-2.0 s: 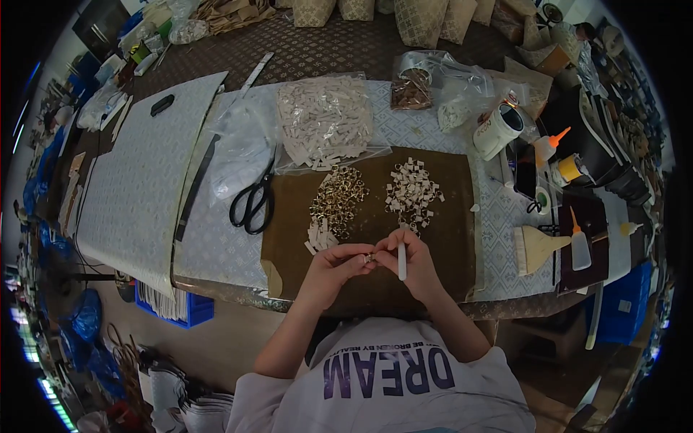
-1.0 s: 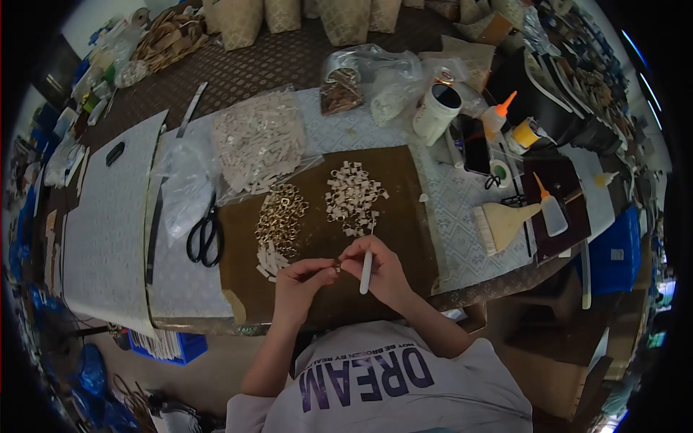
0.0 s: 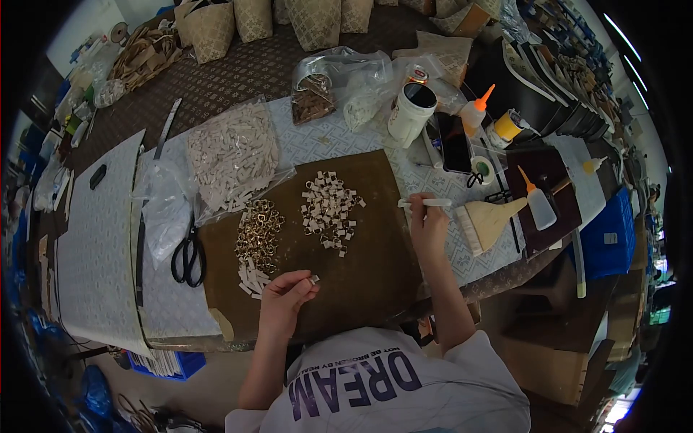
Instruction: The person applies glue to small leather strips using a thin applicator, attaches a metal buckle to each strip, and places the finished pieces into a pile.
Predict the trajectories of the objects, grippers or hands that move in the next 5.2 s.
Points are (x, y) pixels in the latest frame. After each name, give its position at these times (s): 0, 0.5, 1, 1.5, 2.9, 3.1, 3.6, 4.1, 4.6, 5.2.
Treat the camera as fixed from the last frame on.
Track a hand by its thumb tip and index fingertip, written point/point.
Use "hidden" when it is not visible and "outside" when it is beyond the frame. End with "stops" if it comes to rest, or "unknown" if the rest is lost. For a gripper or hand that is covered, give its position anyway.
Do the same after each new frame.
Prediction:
thin white-handled glue applicator: (427, 202) (381, 252) (383, 252) (367, 268) (325, 285) (315, 285) (309, 287) (361, 243) (303, 293) (312, 276)
small beige leather strip: (315, 278) (328, 276) (325, 278) (325, 281) (288, 282) (281, 287) (282, 296) hidden hidden hidden
small gold metal buckle: (312, 281) (325, 278) (322, 282) (324, 284) hidden hidden hidden hidden hidden hidden
left hand: (304, 282)/(306, 273) (315, 279)/(319, 269) (311, 281)/(315, 271) (315, 283)/(318, 275) (283, 287)/(270, 301) (276, 289)/(272, 290) (281, 300)/(281, 290) (256, 245)/(256, 239) (251, 239)/(251, 231) (267, 277)/(268, 267)
right hand: (416, 197)/(416, 202) (376, 245)/(360, 261) (382, 244)/(366, 257) (347, 274)/(346, 262) (304, 287)/(301, 278) (293, 291)/(294, 280) (289, 301)/(298, 290) (342, 244)/(346, 239) (290, 293)/(293, 284) (293, 278)/(302, 273)

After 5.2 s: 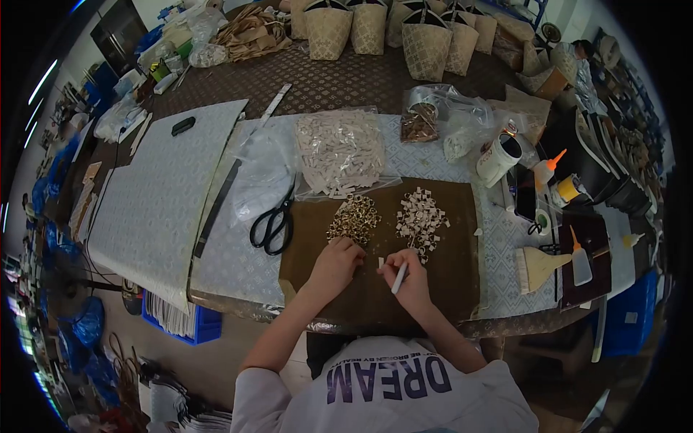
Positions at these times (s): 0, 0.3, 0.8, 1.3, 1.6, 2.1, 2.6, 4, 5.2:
thin white-handled glue applicator: (403, 270) (415, 261) (421, 262) (422, 261) (422, 267) (420, 272) (512, 238) (449, 262) (429, 283)
small beige leather strip: (381, 263) (392, 258) (393, 259) (392, 269) (394, 270) (393, 272) (399, 277) stops
small gold metal buckle: hidden (372, 248) (384, 259) (390, 271) (393, 273) (395, 277) (397, 280) stops
left hand: (357, 262)/(362, 253) (367, 255)/(368, 250) (374, 259)/(381, 250) (385, 269)/(392, 260) (389, 273)/(390, 265) (387, 276)/(389, 266) (391, 281)/(393, 272) stops
right hand: (384, 268)/(396, 265) (392, 265)/(406, 256) (401, 262)/(409, 254) (401, 267)/(409, 257) (403, 270)/(410, 260) (402, 272)/(410, 263) (502, 231)/(497, 232) (444, 258)/(431, 271) (406, 285)/(411, 273)

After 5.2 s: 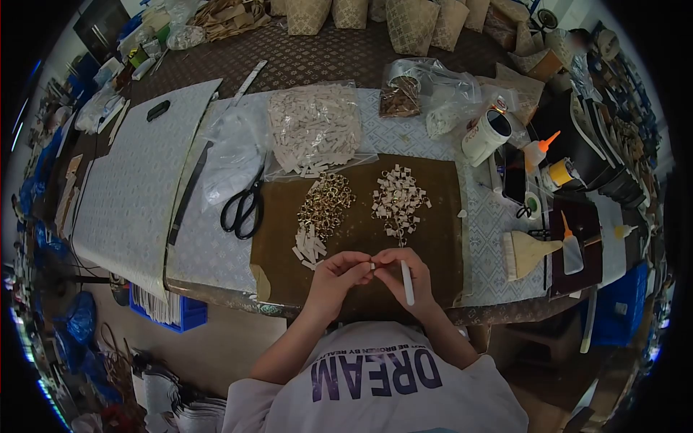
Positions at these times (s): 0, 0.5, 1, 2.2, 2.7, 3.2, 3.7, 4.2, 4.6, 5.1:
thin white-handled glue applicator: (405, 271) (401, 272) (398, 264) (392, 270) (397, 269) (408, 259) (408, 249) (383, 258) (391, 264) (393, 266)
small beige leather strip: (372, 265) (369, 266) (365, 263) hidden hidden (381, 252) (385, 232) hidden hidden hidden
small gold metal buckle: (370, 268) (369, 269) hidden hidden hidden (379, 254) (382, 235) hidden hidden hidden
left hand: (364, 265)/(367, 259) (364, 266)/(359, 265) (364, 267)/(350, 276) (360, 270)/(362, 263) (368, 272)/(369, 265) (360, 269)/(363, 261) (320, 246)/(315, 238) (347, 266)/(349, 259) (325, 242)/(323, 232) (330, 240)/(332, 234)
right hand: (379, 272)/(384, 259) (376, 270)/(380, 261) (372, 268)/(379, 254) (369, 272)/(381, 268) (376, 270)/(389, 266) (389, 251)/(399, 253) (393, 243)/(396, 233) (361, 258)/(362, 252) (372, 255)/(376, 254) (373, 255)/(378, 254)

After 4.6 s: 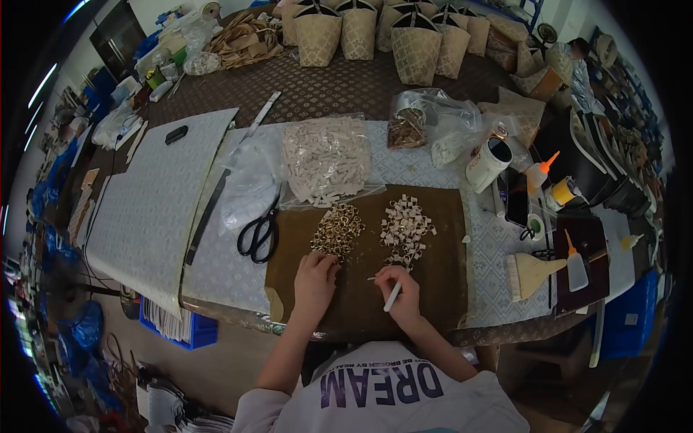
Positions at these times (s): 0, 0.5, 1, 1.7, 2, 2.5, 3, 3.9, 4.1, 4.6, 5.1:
thin white-handled glue applicator: (397, 288) (399, 289) (403, 284) (405, 287) (406, 285) (406, 280) (397, 250) (354, 155) (349, 158) (359, 159) (355, 159)
small beige leather strip: (372, 278) (373, 280) (374, 283) (373, 286) (371, 287) (375, 286) (352, 245) (316, 181) (314, 184) (321, 185) (321, 184)
small gold metal buckle: hidden (344, 257) (371, 283) (367, 286) (368, 288) (373, 288) (350, 247) (315, 183) (313, 185) (320, 188) (321, 187)
left hand: (336, 267)/(334, 258) (340, 265)/(342, 260) (365, 283)/(370, 276) (361, 286)/(368, 278) (362, 285)/(372, 278) (367, 287)/(375, 278) (363, 252)/(366, 246) (309, 182)/(310, 176) (304, 181)/(306, 175) (312, 186)/(316, 181) (312, 185)/(316, 180)
right hand: (379, 279)/(383, 278) (380, 280)/(385, 279) (380, 283)/(386, 276) (382, 288)/(387, 279) (383, 286)/(388, 278) (383, 284)/(389, 275) (371, 251)/(379, 241) (337, 151)/(336, 148) (342, 148)/(337, 153) (351, 155)/(342, 168) (348, 156)/(342, 169)

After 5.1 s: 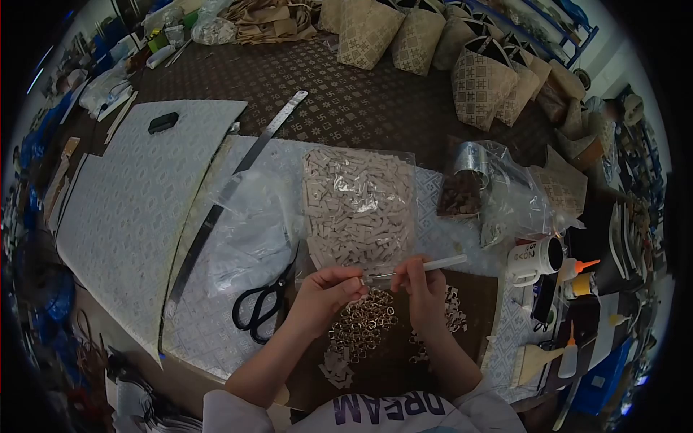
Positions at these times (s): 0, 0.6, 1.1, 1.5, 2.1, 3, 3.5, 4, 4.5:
thin white-handled glue applicator: (422, 267) (423, 280) (397, 283) (394, 284) (388, 293) stops
left hand: (353, 282)/(357, 272) (353, 282)/(356, 274) (354, 281)/(357, 272) (355, 282)/(348, 277) (357, 287)/(334, 299) stops
right hand: (415, 260)/(400, 273) (405, 265)/(398, 256) (373, 288)/(376, 269) (369, 289)/(373, 271) (367, 292)/(369, 279) stops

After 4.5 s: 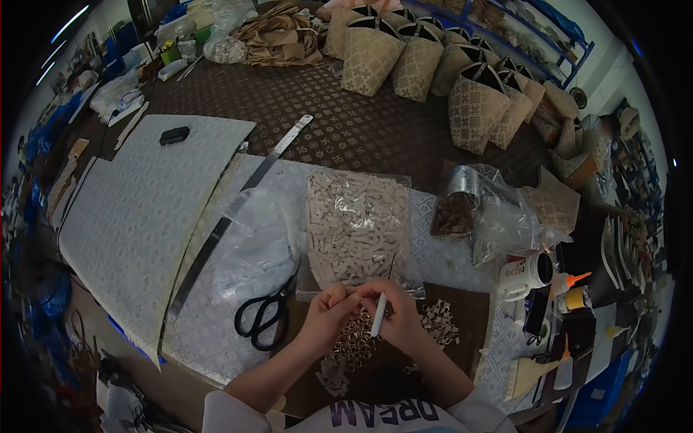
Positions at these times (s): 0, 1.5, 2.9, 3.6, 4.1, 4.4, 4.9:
thin white-handled glue applicator: (382, 303) (391, 301) (410, 320) (448, 386) (409, 414) (409, 414) (395, 406)
small beige leather strip: hidden hidden hidden hidden (357, 326) (341, 380) (347, 390)
left hand: (354, 297)/(336, 308) (356, 300)/(356, 289) (358, 302)/(365, 300) (356, 326)/(352, 318) (346, 333)/(346, 326) (341, 393)/(342, 383) (339, 390)/(341, 386)
right hand: (365, 300)/(364, 289) (367, 300)/(372, 290) (382, 314)/(403, 316) (438, 382)/(444, 381) (398, 408)/(401, 405) (398, 406)/(397, 401) (376, 400)/(379, 394)

